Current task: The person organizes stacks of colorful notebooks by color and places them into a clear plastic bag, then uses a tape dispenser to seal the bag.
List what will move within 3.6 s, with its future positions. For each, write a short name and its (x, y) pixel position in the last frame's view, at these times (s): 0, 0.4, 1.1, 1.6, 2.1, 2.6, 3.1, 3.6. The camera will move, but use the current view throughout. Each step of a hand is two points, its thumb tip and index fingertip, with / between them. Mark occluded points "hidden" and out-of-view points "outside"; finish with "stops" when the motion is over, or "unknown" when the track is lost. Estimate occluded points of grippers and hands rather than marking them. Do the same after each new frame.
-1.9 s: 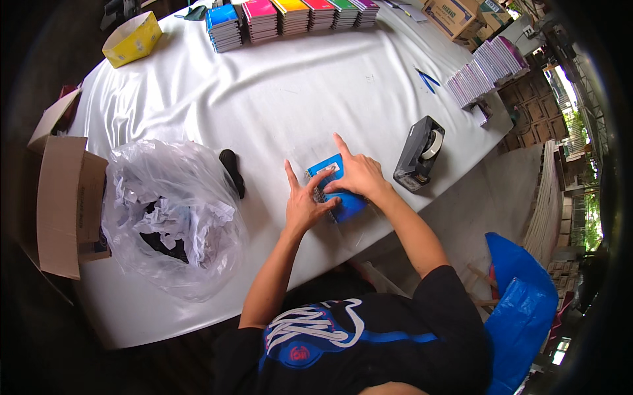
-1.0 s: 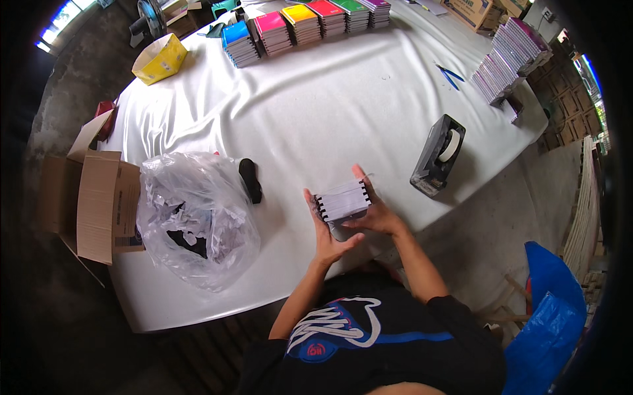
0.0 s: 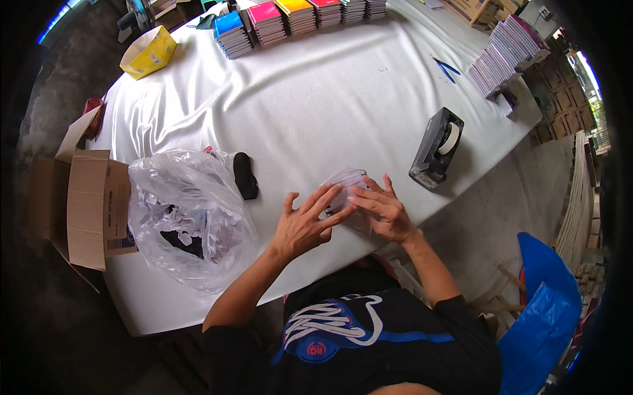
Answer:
plastic-wrapped bundle of small spiral notebooks: (347, 196) (341, 195) (347, 195) (346, 193) (342, 197) (347, 191) (337, 186) (342, 190)
left hand: (326, 229)/(353, 210) (329, 169)/(338, 163) (332, 234)/(349, 196) (325, 239)/(353, 203) (312, 239)/(351, 207) (334, 219)/(350, 203) (345, 195)/(317, 164) (330, 184)/(330, 173)
right hand: (364, 213)/(351, 199) (365, 206)/(347, 198) (443, 172)/(444, 165) (434, 182)/(435, 183) (348, 198)/(330, 142) (374, 208)/(360, 176) (342, 185)/(345, 161) (346, 197)/(341, 178)

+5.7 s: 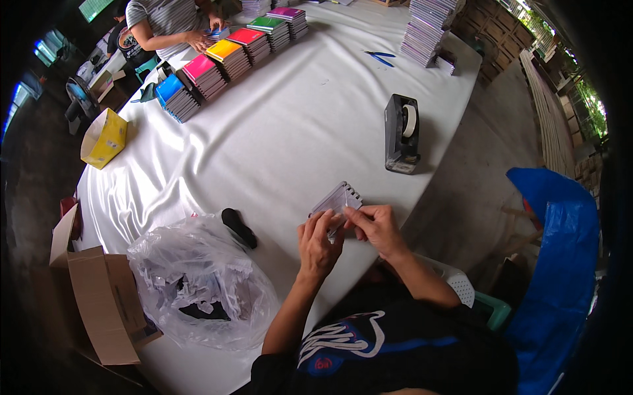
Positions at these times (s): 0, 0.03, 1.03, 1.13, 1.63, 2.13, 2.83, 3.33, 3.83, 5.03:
plastic-wrapped bundle of small spiral notebooks: (337, 206) (336, 207) (334, 224) (336, 217) (341, 218) (336, 220) (344, 207) (335, 211) stops
left hand: (341, 225)/(330, 210) (342, 225)/(330, 210) (338, 244)/(309, 217) (340, 240)/(303, 213) (355, 250)/(335, 235) (339, 268)/(321, 231) (337, 235)/(348, 215) (323, 249)/(340, 215) (310, 261)/(343, 215) (313, 263)/(343, 218)
right hand: (349, 211)/(351, 228) (344, 213)/(348, 231) (359, 235)/(341, 193) (357, 233)/(346, 188) (380, 220)/(374, 193) (367, 237)/(349, 218) (351, 185)/(331, 174) (326, 161)/(322, 160) (406, 142)/(402, 150) (363, 221)/(340, 200)

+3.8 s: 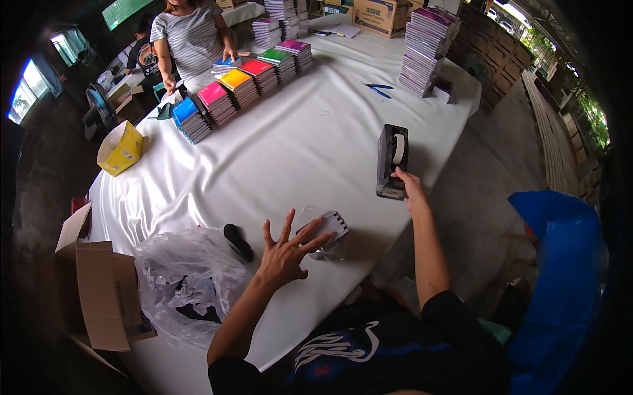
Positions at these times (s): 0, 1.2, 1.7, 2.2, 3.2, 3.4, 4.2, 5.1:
left hand: (300, 275)/(331, 233) (303, 278)/(331, 237) (331, 238)/(325, 234) (310, 236)/(306, 228) (324, 247)/(329, 235) (325, 245)/(330, 232) (326, 248)/(323, 231) (330, 259)/(316, 221)
right hand: (396, 169)/(393, 177) (350, 240)/(327, 219) (334, 251)/(331, 194) (318, 234)/(312, 211) (399, 187)/(399, 186) (397, 169)/(394, 177) (395, 205)/(394, 204) (335, 250)/(335, 256)

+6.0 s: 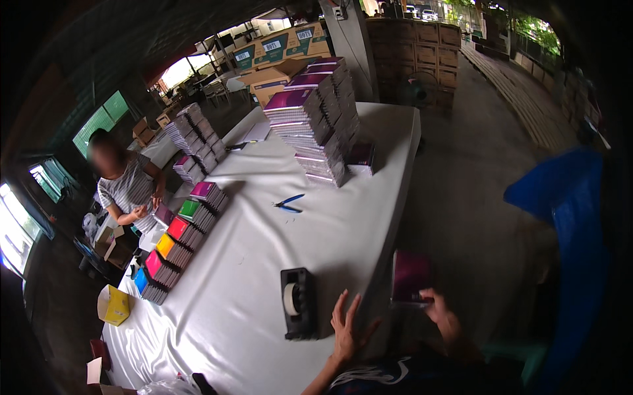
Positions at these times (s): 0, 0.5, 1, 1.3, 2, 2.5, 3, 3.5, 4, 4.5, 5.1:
plastic-wrapped bundle of small spiral notebooks: (412, 277) (375, 146) (365, 160) stops
black tape dispenser: (298, 303) (298, 303) (303, 308) (321, 304) outside hidden hidden outside stops
blue-handled cutting pliers: (289, 203) (289, 203) (289, 203) (293, 204) (234, 285) outside outside outside stops
left hand: (379, 320)/(359, 296) (325, 358)/(284, 359) (333, 329)/(308, 348) (355, 308)/(343, 334) outside unknown
right hand: (422, 291)/(420, 293) (382, 148)/(381, 148) (331, 235)/(315, 222) (298, 215)/(287, 193) (235, 278)/(221, 282) outside outside outside outside outside outside/(186, 384)

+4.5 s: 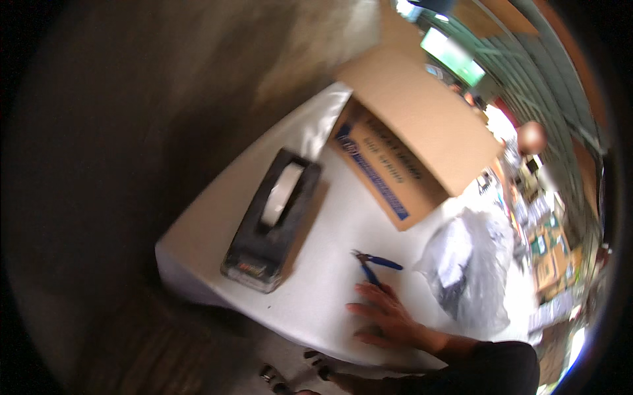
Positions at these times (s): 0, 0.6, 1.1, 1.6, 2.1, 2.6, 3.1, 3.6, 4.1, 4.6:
clear plastic bag of crumpled paper: (467, 269) (467, 269) (486, 269) (506, 259) (481, 281) (438, 261) (458, 244) stops
black folded cloth: (494, 286) (494, 286) (494, 286) (494, 286) (494, 286) (494, 286) (473, 294) (435, 314) (416, 297) hidden
left hand: (318, 367)/(312, 367) (446, 334)/(439, 311) (477, 243)/(487, 216) (495, 227)/(490, 177) (473, 269)/(453, 241) (423, 294)/(404, 284) (413, 291)/(375, 279) (356, 297)/(341, 273) (414, 262)/(401, 233) (516, 358)/(524, 347)
right hand: (358, 338)/(352, 308) (513, 285)/(530, 283) (489, 273)/(496, 268) (521, 260)/(516, 254) (497, 294)/(484, 287) (455, 293)/(443, 278) (467, 303)/(472, 285) (429, 333)/(433, 309) (444, 369)/(447, 353) outside

